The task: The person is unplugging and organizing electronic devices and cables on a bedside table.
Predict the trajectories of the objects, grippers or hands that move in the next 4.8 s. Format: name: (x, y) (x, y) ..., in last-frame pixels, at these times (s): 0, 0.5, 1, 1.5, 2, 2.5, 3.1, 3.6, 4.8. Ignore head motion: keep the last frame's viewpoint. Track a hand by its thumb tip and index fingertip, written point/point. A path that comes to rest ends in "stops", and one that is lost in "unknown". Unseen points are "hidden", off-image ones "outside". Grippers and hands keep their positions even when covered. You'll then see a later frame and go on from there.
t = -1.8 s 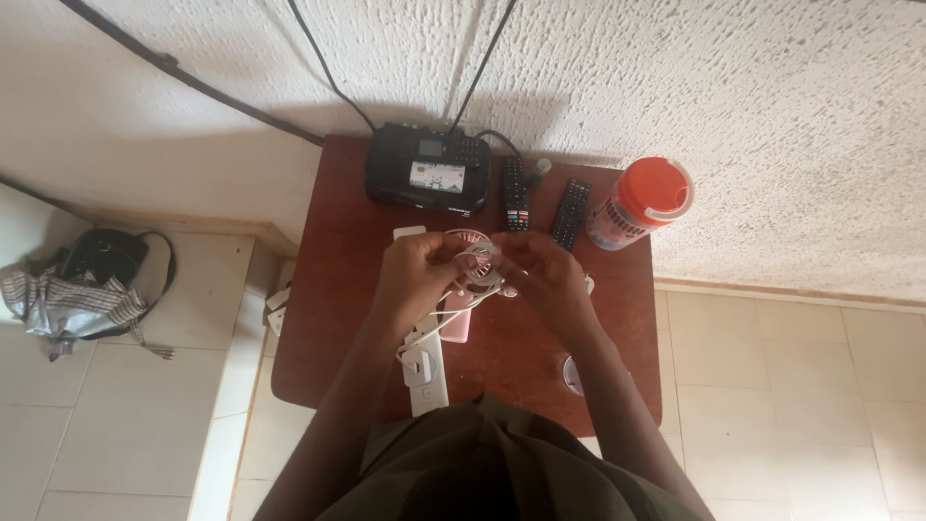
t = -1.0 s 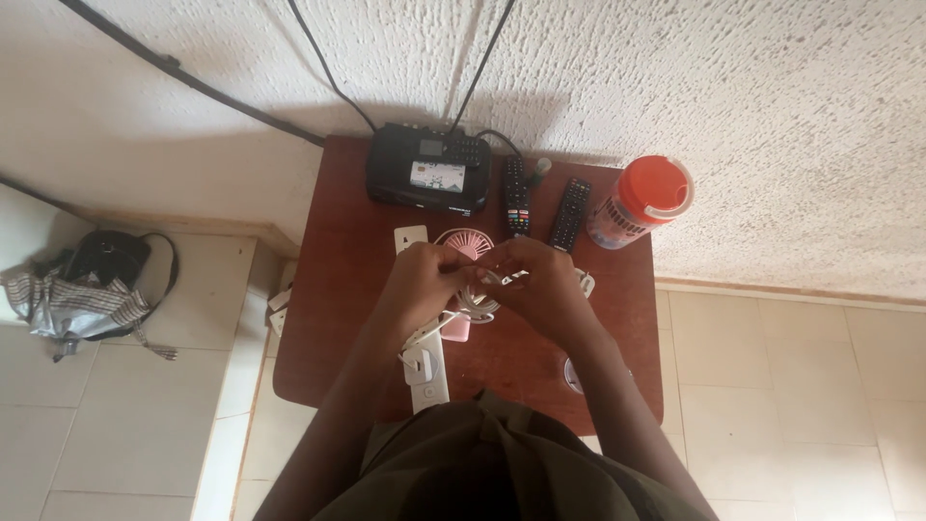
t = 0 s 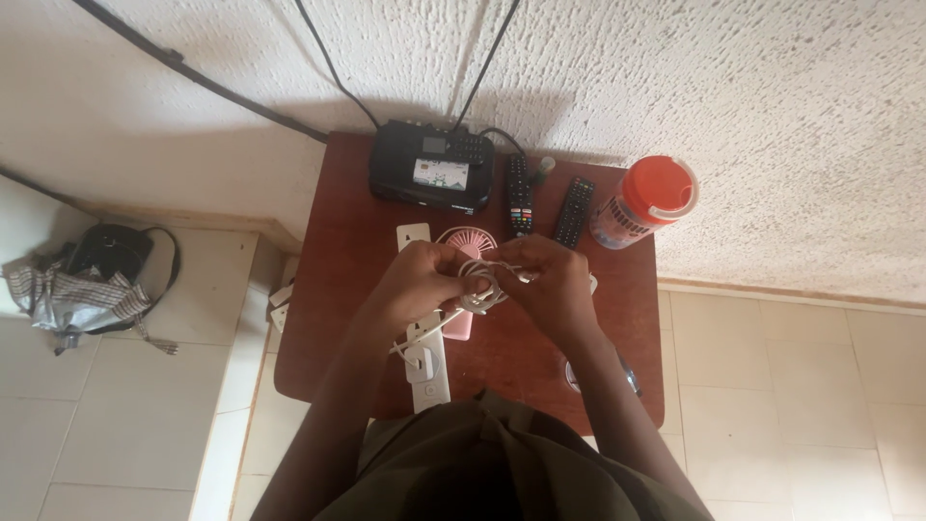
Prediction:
coiled white charging cable: (482, 284) (482, 295) (485, 296) (482, 270) (469, 247) (492, 305) (488, 312) (475, 266) (473, 286)
left hand: (485, 284)/(479, 282) (479, 284)/(478, 282) (481, 294)/(481, 291) (476, 264)/(473, 263) (458, 237)/(463, 221) (491, 291)/(497, 285) (488, 304)/(494, 297) (470, 260)/(463, 258) (475, 274)/(469, 272)
right hand: (497, 269)/(494, 251) (487, 284)/(490, 267) (494, 274)/(495, 259) (515, 262)/(511, 248) (506, 279)/(493, 282) (537, 248)/(523, 266) (559, 225)/(542, 238) (456, 292)/(460, 276) (507, 272)/(511, 260)

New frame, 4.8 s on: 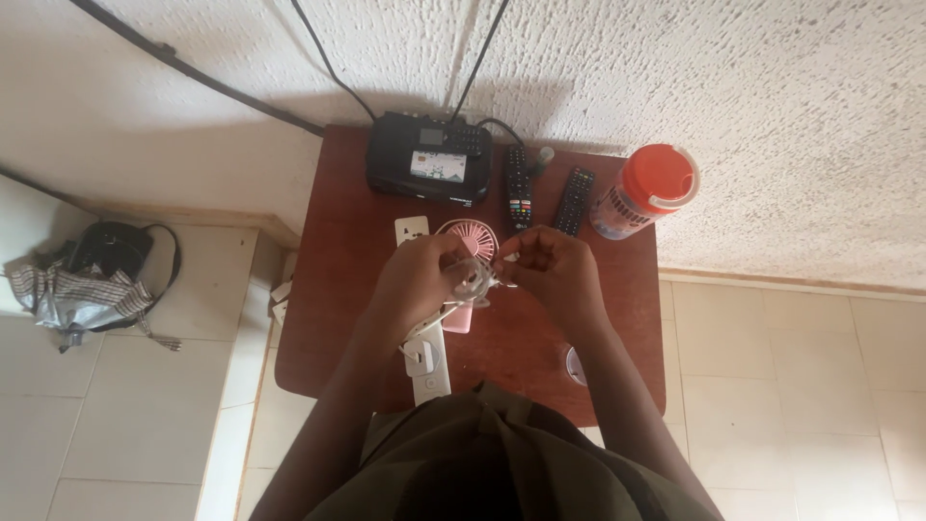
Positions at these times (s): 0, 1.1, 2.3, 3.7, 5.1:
coiled white charging cable: (469, 279) (461, 266) (461, 244) (487, 266) (467, 242)
left hand: (471, 268)/(465, 265) (461, 256)/(464, 253) (455, 230)/(450, 225) (483, 263)/(471, 252) (467, 247)/(457, 233)
right hand: (503, 265)/(507, 253) (531, 267)/(521, 261) (482, 305)/(468, 298) (501, 261)/(490, 236) (459, 276)/(441, 286)

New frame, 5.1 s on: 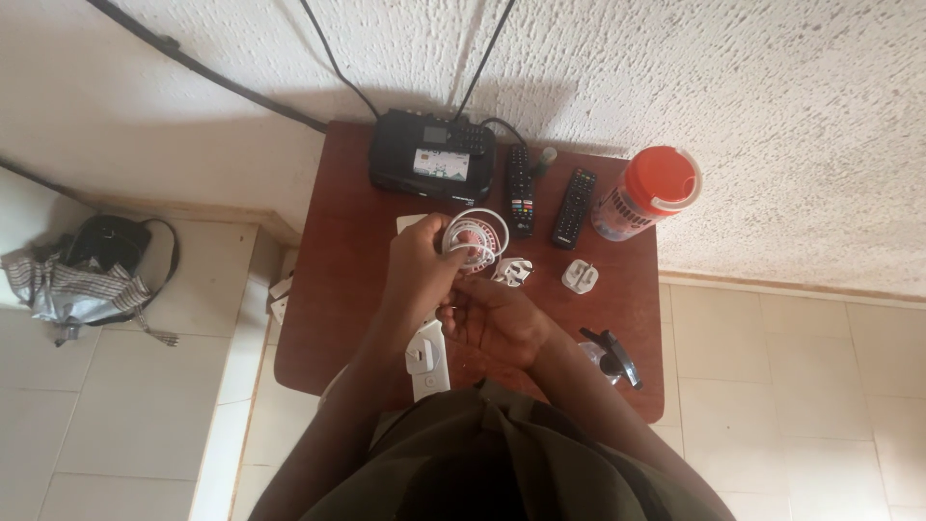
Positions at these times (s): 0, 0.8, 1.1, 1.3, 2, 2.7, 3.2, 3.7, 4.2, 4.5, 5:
coiled white charging cable: (470, 243) (450, 274) (455, 288) (456, 285) (471, 280) (472, 262) (487, 278) (483, 281) (480, 275) stops
left hand: (470, 248)/(461, 233) (449, 269)/(448, 267) (455, 275)/(451, 276) (455, 274)/(452, 279) (471, 271)/(477, 276) (472, 255)/(474, 262) (488, 263)/(503, 256) (485, 268)/(499, 250) (481, 262)/(495, 269) (476, 257)/(487, 269) (472, 262)/(470, 259)
right hand: (462, 276)/(444, 286) (512, 270)/(503, 276) (498, 266)/(486, 270) (496, 266)/(488, 274) (496, 287)/(500, 285) (498, 272)/(501, 262) (514, 248)/(513, 246) (508, 288)/(491, 275) (520, 271)/(505, 273) (537, 261)/(525, 262) (500, 267)/(501, 252)

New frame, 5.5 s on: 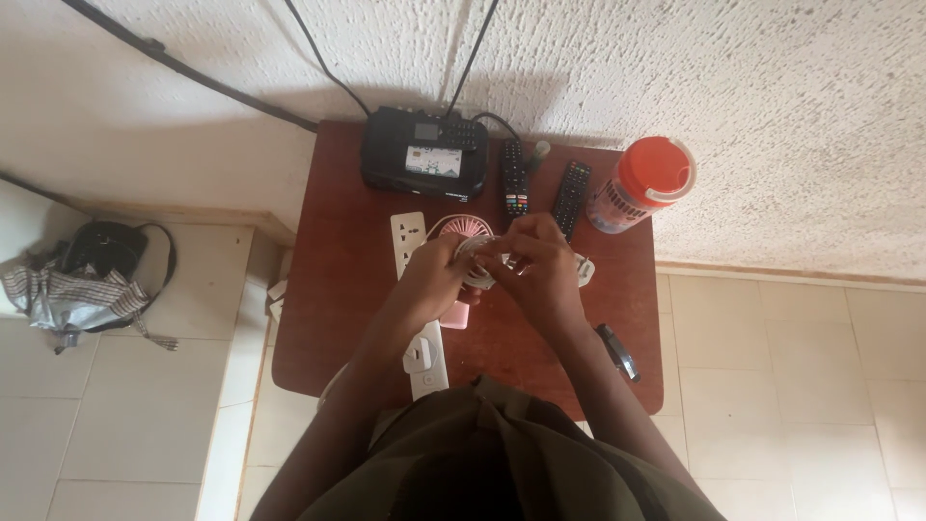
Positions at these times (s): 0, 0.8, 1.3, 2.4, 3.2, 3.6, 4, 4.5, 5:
coiled white charging cable: (476, 263) (483, 260) (483, 263) (472, 252) (489, 263) (501, 257) (485, 274) (489, 267) (481, 269)
left hand: (477, 251)/(482, 257) (472, 256)/(472, 246) (484, 255)/(476, 249) (470, 256)/(465, 241) (486, 309)/(480, 236) (499, 289)/(486, 223) (482, 278)/(482, 255) (488, 271)/(483, 252) (476, 265)/(470, 255)
right hand: (486, 259)/(489, 244) (497, 260)/(494, 240) (495, 261)/(494, 246) (501, 270)/(497, 243) (506, 266)/(502, 246) (519, 265)/(515, 241) (519, 272)/(516, 240) (523, 258)/(516, 257) (511, 278)/(497, 265)

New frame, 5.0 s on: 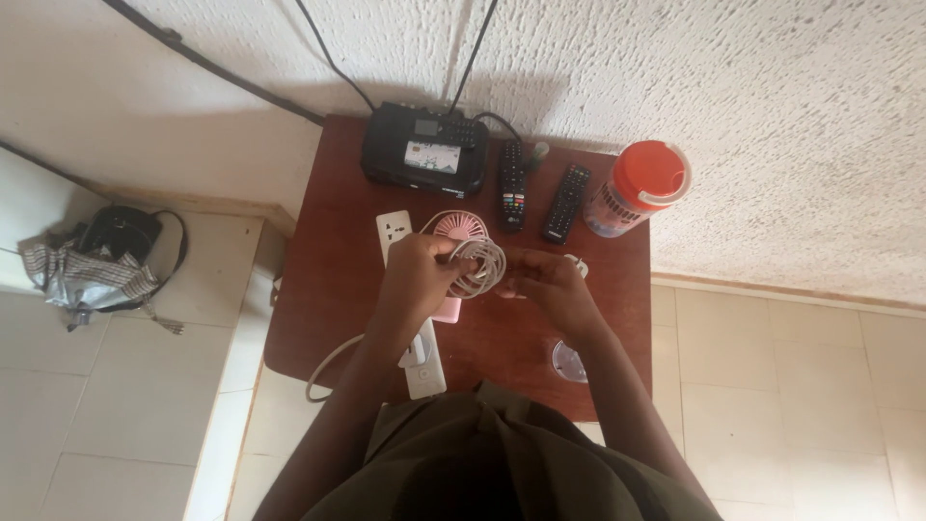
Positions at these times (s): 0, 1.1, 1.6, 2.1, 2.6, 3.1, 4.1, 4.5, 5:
coiled white charging cable: (479, 266) (468, 267) (478, 267) (486, 266) (472, 253) (484, 268) (620, 279) (603, 279) (606, 282)
left hand: (474, 262)/(468, 252) (472, 254)/(467, 261) (485, 253)/(480, 271) (492, 271)/(490, 260) (466, 244)/(458, 228) (481, 257)/(478, 240) (528, 263)/(535, 265) (522, 267)/(531, 268) (499, 257)/(504, 257)
right hand: (508, 277)/(495, 263) (488, 272)/(502, 253) (484, 270)/(496, 261) (500, 268)/(506, 268) (499, 285)/(495, 288) (527, 259)/(513, 254) (638, 281)/(634, 280) (618, 280)/(624, 280) (562, 280)/(573, 243)

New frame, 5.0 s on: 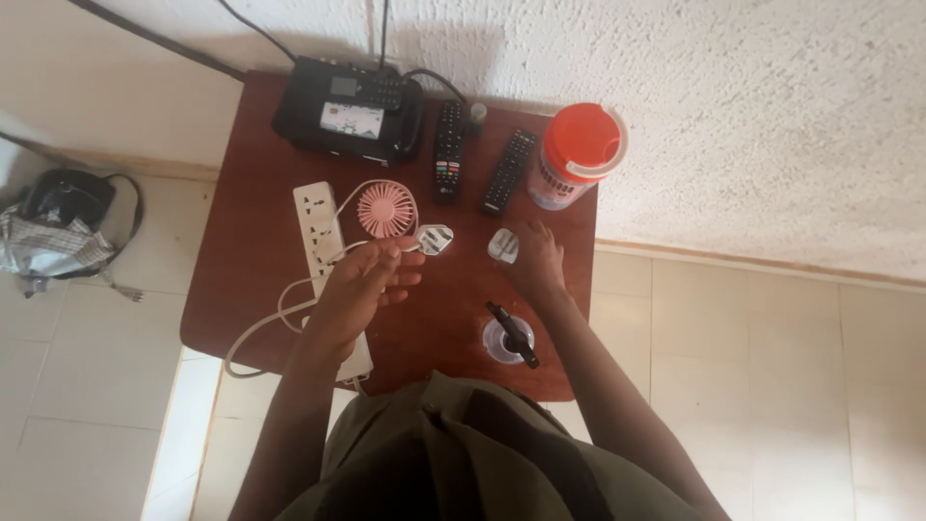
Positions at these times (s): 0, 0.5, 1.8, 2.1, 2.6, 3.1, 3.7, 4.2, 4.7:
white three-pin charger adapter: (503, 246) (573, 239) stops
white charger with attached cable: (314, 345) (314, 345) (314, 345) (314, 345) (314, 345) (332, 324) (352, 324) (325, 277) (380, 208)
left hand: (393, 247)/(411, 245) (375, 263)/(393, 259) (116, 324)/(144, 308) (248, 304)/(264, 291) (291, 306)/(298, 287) (323, 341)/(347, 284) (358, 316)/(372, 292) (338, 286)/(334, 273) (350, 203)/(366, 207)
right hand: (496, 266)/(509, 226) (565, 243)/(575, 221) (510, 239)/(505, 224) (396, 280)/(385, 268) (330, 366)/(320, 300) (322, 337)/(329, 303) (341, 329)/(350, 308) (304, 313)/(339, 273) (328, 221)/(365, 203)

